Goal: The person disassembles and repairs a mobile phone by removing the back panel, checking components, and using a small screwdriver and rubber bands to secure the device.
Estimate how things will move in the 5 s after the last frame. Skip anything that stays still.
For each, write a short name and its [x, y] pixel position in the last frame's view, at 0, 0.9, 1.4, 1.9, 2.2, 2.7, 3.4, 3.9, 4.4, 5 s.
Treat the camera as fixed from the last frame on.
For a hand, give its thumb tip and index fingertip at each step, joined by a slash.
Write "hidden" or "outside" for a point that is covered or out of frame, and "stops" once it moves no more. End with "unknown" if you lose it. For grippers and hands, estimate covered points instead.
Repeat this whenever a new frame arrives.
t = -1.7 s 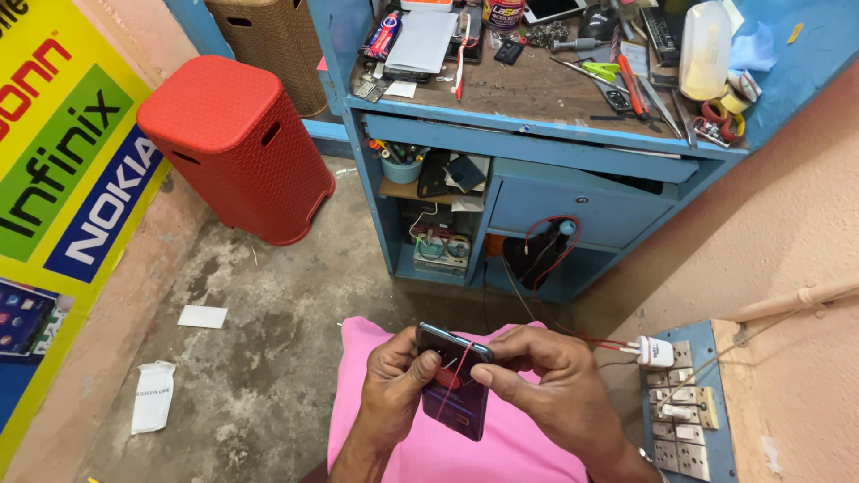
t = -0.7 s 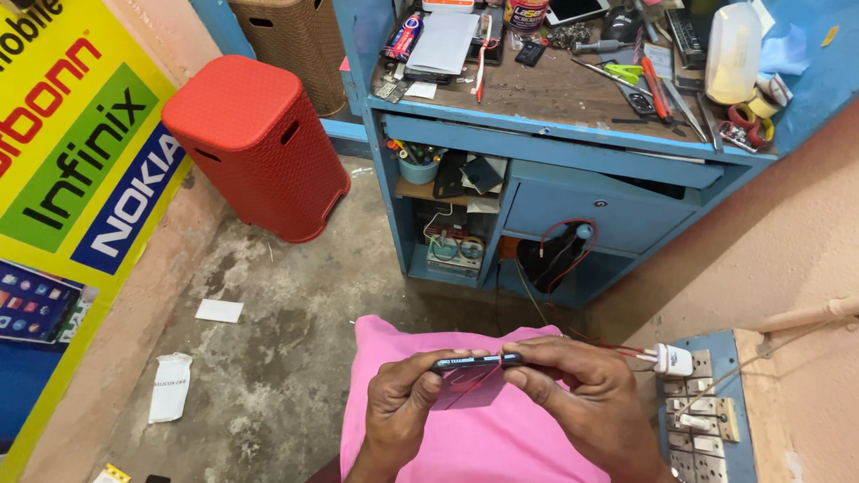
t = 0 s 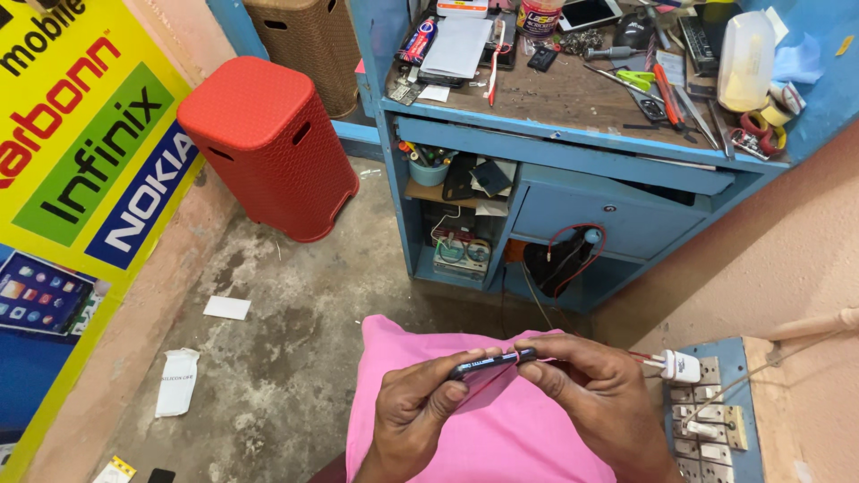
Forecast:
black smartphone: [489, 373] [487, 378] [489, 379] [488, 395] [488, 377] [485, 350] [496, 340] [506, 371] [504, 372] [492, 370]
red rubber band: [505, 369] [500, 377] [503, 379] [493, 393] [492, 373] [505, 315] [509, 332] [504, 360] [493, 357] [503, 375]
left hand: [465, 387]/[478, 351] [461, 393]/[474, 361] [461, 393]/[475, 360] [471, 359]/[484, 339] [485, 354]/[484, 327] [499, 345]/[492, 317] [503, 355]/[491, 330] [493, 394]/[480, 366] [486, 394]/[475, 366] [478, 398]/[465, 365]
right hand: [529, 374]/[518, 349] [528, 383]/[524, 351] [530, 382]/[523, 353] [516, 349]/[503, 327] [511, 330]/[493, 320] [510, 320]/[491, 310] [519, 344]/[507, 313] [535, 366]/[528, 347] [534, 372]/[526, 351] [529, 368]/[519, 348]

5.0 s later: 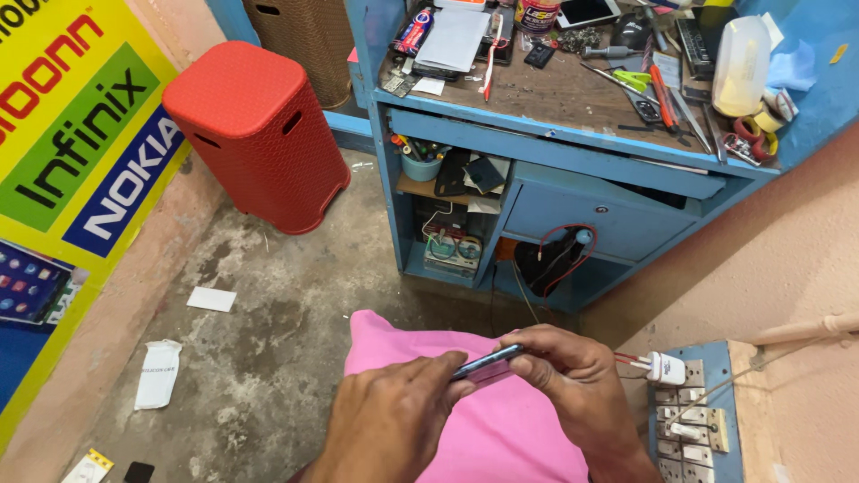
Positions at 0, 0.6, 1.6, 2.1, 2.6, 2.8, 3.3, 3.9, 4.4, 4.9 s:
black smartphone: [481, 366] [455, 367] [425, 344] [428, 340] [432, 336] [434, 334] [442, 324] [455, 355] [486, 342] [483, 359]
red rubber band: [491, 372] [464, 377] [439, 342] [440, 335] [442, 328] [443, 325] [429, 342] [479, 326] [492, 337] [504, 348]
red rubber band: hidden hidden hidden [503, 51] [485, 139] [477, 178] [454, 290] [467, 354] stops
left hand: [465, 394]/[453, 360] [417, 398]/[413, 363] [408, 344]/[413, 341] unknown
right hand: [517, 366]/[508, 345] [523, 350]/[514, 331] [592, 111]/[590, 113] [518, 53]/[514, 45] [529, 34]/[536, 35] [540, 22]/[550, 16] [466, 284]/[474, 275] [496, 369]/[479, 366] [494, 371]/[505, 321] [485, 379]/[485, 379]

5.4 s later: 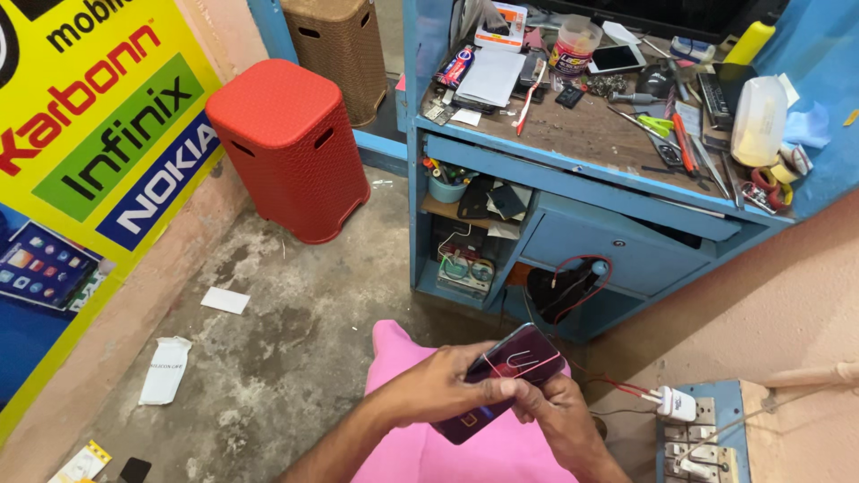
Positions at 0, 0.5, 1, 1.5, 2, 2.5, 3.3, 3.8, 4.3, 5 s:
black smartphone: [497, 384] [454, 368] [491, 349] [466, 374] [446, 376] [454, 416] hidden hidden hidden [432, 357]
red rubber band: [529, 370] [465, 357] [458, 360] [452, 363] [447, 366] hidden hidden hidden hidden [444, 344]
red rubber band: [494, 368] [473, 369] hidden hidden hidden hidden hidden hidden hidden hidden
yellow rubber band: hidden hidden hidden hidden hidden hidden hidden [605, 8] [619, 132] [626, 139]
left hand: [511, 385]/[509, 357] [454, 349]/[471, 349] [464, 374]/[470, 356] [451, 366]/[458, 363] [445, 353]/[460, 360] [462, 419]/[457, 388] unknown
right hand: [521, 385]/[516, 404] [610, 409]/[610, 422] [485, 442]/[484, 425] [611, 345]/[604, 362] [532, 344]/[526, 328] [435, 375]/[445, 368] [592, 49]/[590, 40] [613, 5]/[616, 1] [622, 136]/[627, 133] [637, 138]/[642, 136]

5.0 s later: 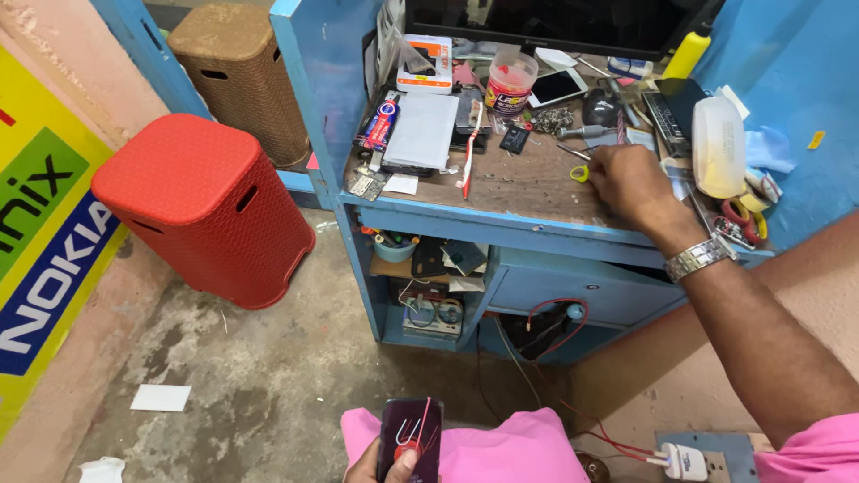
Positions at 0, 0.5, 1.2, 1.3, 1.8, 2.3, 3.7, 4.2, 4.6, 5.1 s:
black smartphone: [409, 448] [426, 447] [441, 447] [446, 448] outside outside outside outside outside outside
red rubber band: [421, 429] [440, 423] [451, 417] [457, 416] [471, 437] [444, 443] outside outside [497, 467] [461, 442]
yellow rubber band: [580, 173] [597, 188] [582, 230] [535, 329] [465, 458] [442, 477] outside outside [456, 474] outside
left hand: [412, 454]/[411, 431] [430, 447]/[430, 426] [444, 434]/[439, 420] [448, 434]/[440, 421] [464, 474]/[456, 453] [437, 471]/[434, 465] outside/[454, 452] outside outside outside
right hand: [592, 172]/[595, 169] [614, 199]/[587, 175] [595, 233]/[590, 228] [547, 322]/[539, 321] [474, 461]/[475, 452] outside outside outside outside [595, 441]/[568, 450]

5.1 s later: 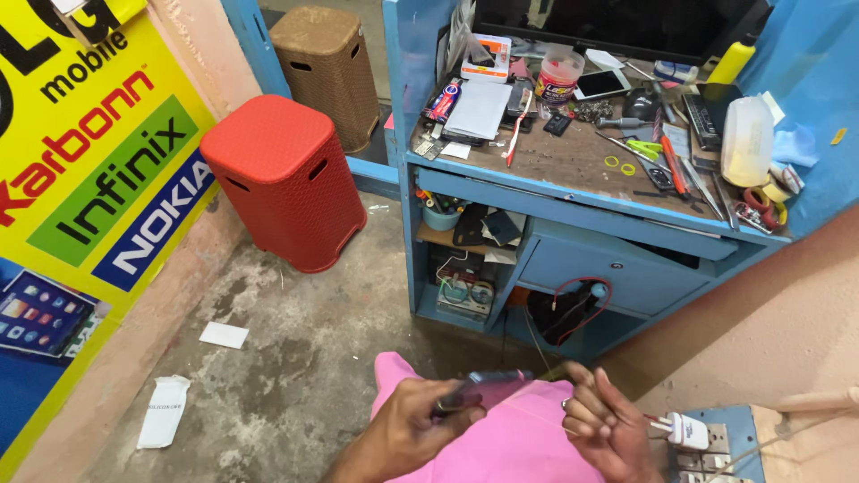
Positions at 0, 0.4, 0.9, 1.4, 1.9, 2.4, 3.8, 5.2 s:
black smartphone: [476, 392] [442, 365] [485, 403] [504, 384] [476, 398] [476, 387] [456, 372] [443, 369]
red rubber band: [484, 364] [461, 344] [487, 359] [512, 373] [484, 374] [491, 362] [454, 375] [430, 356]
yellow rubber band: [517, 392] [443, 375] [509, 380] [505, 378] [478, 372] [476, 380] [466, 390] hidden
small silver screwdriver: [620, 122] [620, 122] [620, 122] [620, 122] [620, 122] [620, 122] [620, 122] [630, 138]
left hand: [473, 421]/[480, 402] [455, 381]/[458, 372] [476, 421]/[483, 393] [480, 410]/[485, 370] [485, 380]/[492, 367] [490, 384]/[483, 371] [457, 363]/[455, 342] [447, 371]/[447, 346]
right hand: [602, 373]/[577, 378] [497, 430]/[495, 422] [563, 380]/[523, 364] [508, 415]/[509, 398] [515, 393]/[517, 373] [539, 373]/[522, 375] [635, 169]/[635, 164] [613, 141]/[626, 131]

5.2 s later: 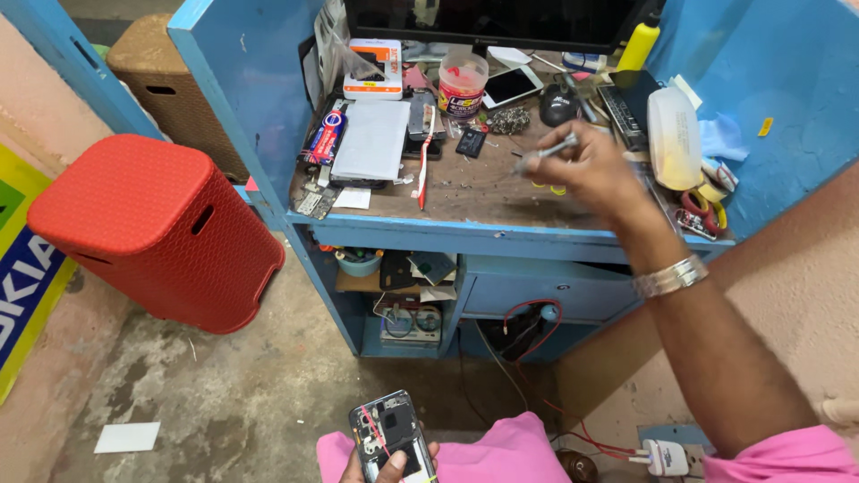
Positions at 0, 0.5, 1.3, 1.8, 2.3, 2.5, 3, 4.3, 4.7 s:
black smartphone: [395, 445] [404, 457] outside outside outside outside outside outside outside
red rubber band: [377, 433] [390, 442] outside outside outside outside outside outside outside
small silver screwdriver: [550, 152] [536, 165] [487, 458] [486, 475] [485, 481] [487, 480] [493, 480] outside outside
left hand: [399, 450]/[396, 413] [409, 452]/[392, 413] outside/[421, 457] outside/[430, 477] outside/[428, 481] outside/[430, 481] outside/[422, 471] outside outside/[372, 450]
right hand: [532, 159]/[544, 144] [520, 173]/[536, 151] [485, 468]/[499, 441] outside/[498, 458] outside/[498, 463] outside/[499, 463] outside/[506, 461] outside/[500, 479] outside/[519, 471]

